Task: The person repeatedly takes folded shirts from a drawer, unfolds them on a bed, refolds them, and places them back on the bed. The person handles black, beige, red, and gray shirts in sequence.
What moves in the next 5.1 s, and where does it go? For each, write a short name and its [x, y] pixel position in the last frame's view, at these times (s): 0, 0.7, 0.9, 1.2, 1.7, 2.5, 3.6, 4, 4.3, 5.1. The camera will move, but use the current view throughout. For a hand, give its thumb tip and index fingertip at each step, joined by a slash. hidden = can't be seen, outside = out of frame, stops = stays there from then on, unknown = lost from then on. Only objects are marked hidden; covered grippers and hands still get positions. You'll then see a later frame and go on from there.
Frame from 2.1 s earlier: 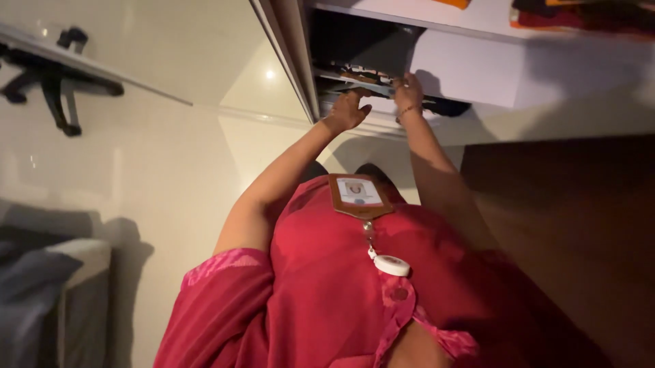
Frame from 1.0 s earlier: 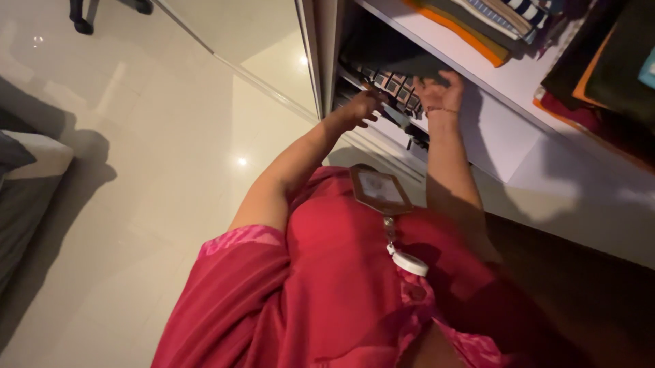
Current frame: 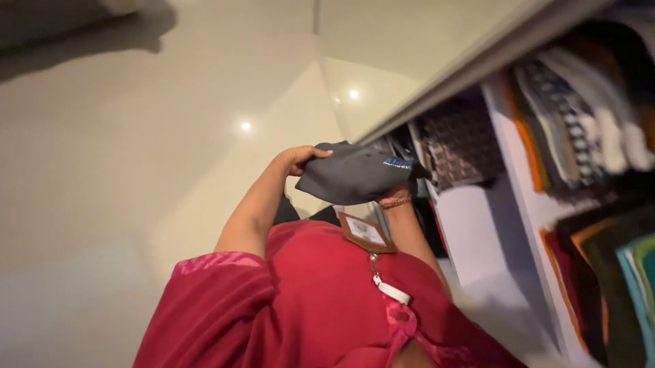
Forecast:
folded dark gray shirt with logo: [358, 174] [139, 125] [87, 120] outside outside outside outside outside outside outside
left hand: [330, 153]/[331, 162] [108, 136]/[120, 132] [51, 134]/[61, 128] outside outside outside outside outside outside outside
right hand: [388, 169]/[380, 154] [179, 110]/[164, 96] [130, 101]/[112, 83] [37, 59]/[15, 46] outside outside outside outside outside outside

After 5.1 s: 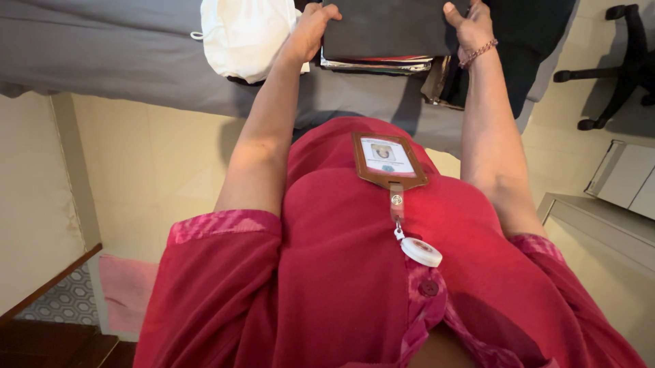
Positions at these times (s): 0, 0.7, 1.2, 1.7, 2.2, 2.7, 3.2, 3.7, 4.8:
folded dark gray shirt with logo: [389, 20] [383, 24] [386, 27] [391, 14] outside outside stops
left hand: [336, 13]/[332, 11] [336, 14]/[334, 11] [336, 13]/[335, 12] [341, 17]/[341, 20] [342, 28]/[327, 33] outside outside outside [378, 110]/[385, 74]
right hand: [444, 9]/outside [433, 32]/[438, 24] [441, 35]/[441, 30] [429, 38]/[434, 30] outside outside outside outside [388, 139]/[430, 132]

